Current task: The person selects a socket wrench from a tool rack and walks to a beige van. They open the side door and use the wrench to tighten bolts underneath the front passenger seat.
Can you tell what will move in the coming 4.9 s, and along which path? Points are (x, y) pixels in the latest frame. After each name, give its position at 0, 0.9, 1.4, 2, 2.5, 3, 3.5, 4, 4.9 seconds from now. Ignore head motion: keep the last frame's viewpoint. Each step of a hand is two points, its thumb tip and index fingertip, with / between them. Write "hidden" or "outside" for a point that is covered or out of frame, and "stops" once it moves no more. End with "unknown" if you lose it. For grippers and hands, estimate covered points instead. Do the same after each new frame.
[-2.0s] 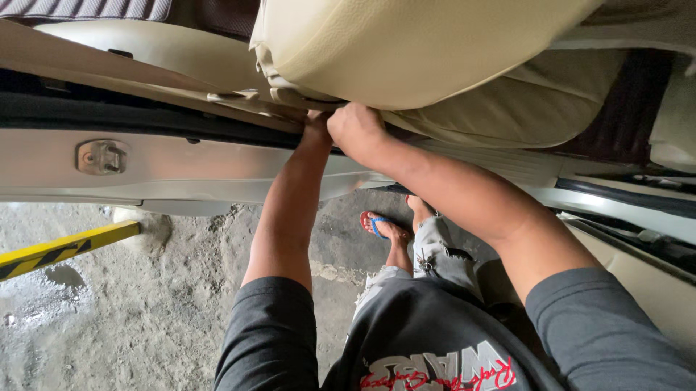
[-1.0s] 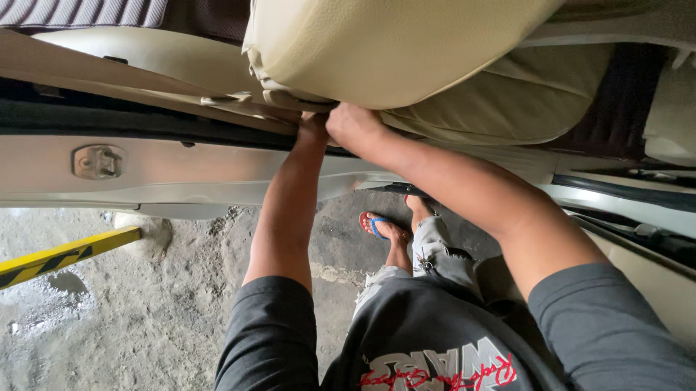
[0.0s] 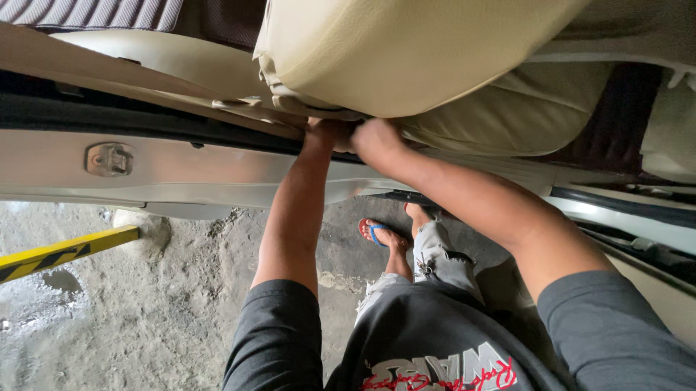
right hand: (364, 144)/(369, 147) (388, 155)/(389, 148) (351, 140)/(359, 140) (386, 148)/(385, 136) (371, 134)/(376, 135) (370, 133)/(375, 136) (369, 133)/(374, 135) (385, 145)/(391, 146) (378, 134)/(383, 135)

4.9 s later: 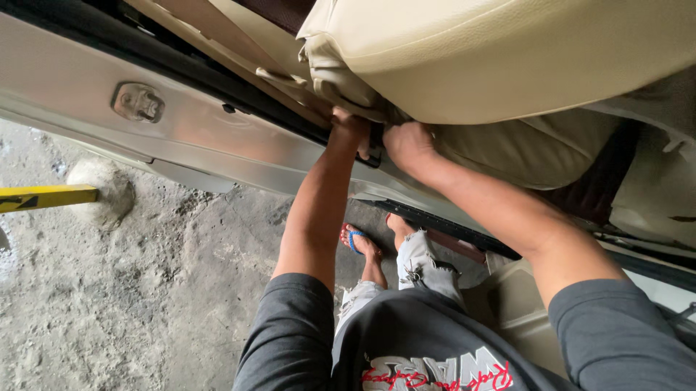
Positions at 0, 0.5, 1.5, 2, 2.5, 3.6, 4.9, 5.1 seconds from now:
right hand: (394, 142)/(398, 144) (393, 147)/(396, 148) (385, 136)/(389, 137) (396, 160)/(403, 156) (366, 138)/(374, 130) (376, 146)/(382, 146) (406, 149)/(407, 148) (393, 139)/(393, 135)

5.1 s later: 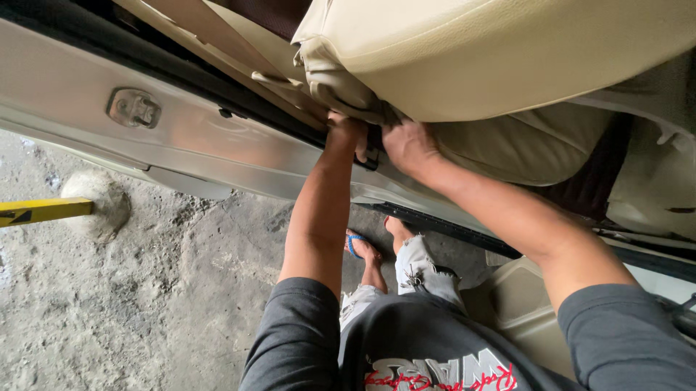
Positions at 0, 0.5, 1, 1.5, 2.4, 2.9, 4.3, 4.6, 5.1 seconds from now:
metal offset ring wrench: (387, 138) (386, 141) (394, 153) (404, 167) (419, 186) (419, 187) (425, 191) (420, 185) (397, 143)
right hand: (390, 139)/(390, 136) (398, 147)/(400, 144) (378, 142)/(382, 144) (420, 184)/(422, 179) (436, 206)/(438, 199) (436, 208)/(437, 197) (441, 208)/(444, 199) (435, 202)/(437, 193) (420, 163)/(409, 151)

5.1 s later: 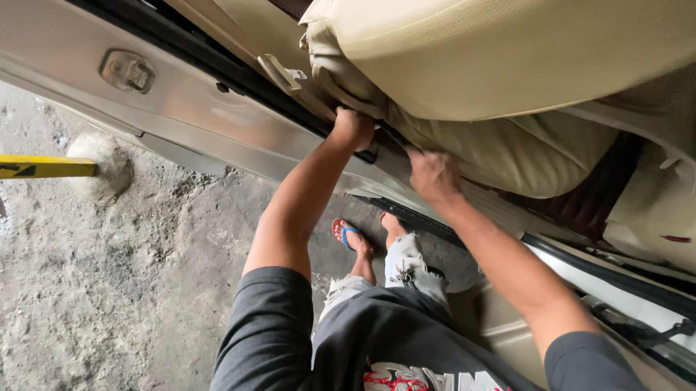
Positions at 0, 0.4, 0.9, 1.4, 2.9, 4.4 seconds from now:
metal offset ring wrench: (398, 139) (388, 132) (392, 144) (388, 143) (372, 192) hidden
left hand: (365, 133)/(369, 117) (359, 140)/(367, 120) (376, 137)/(372, 119) (390, 136)/(398, 148) (377, 202)/(375, 201) (396, 148)/(393, 144)
right hand: (417, 161)/(408, 148) (401, 147)/(400, 147) (400, 153)/(396, 140) (402, 164)/(400, 152) (361, 117)/(358, 127) (384, 153)/(383, 155)

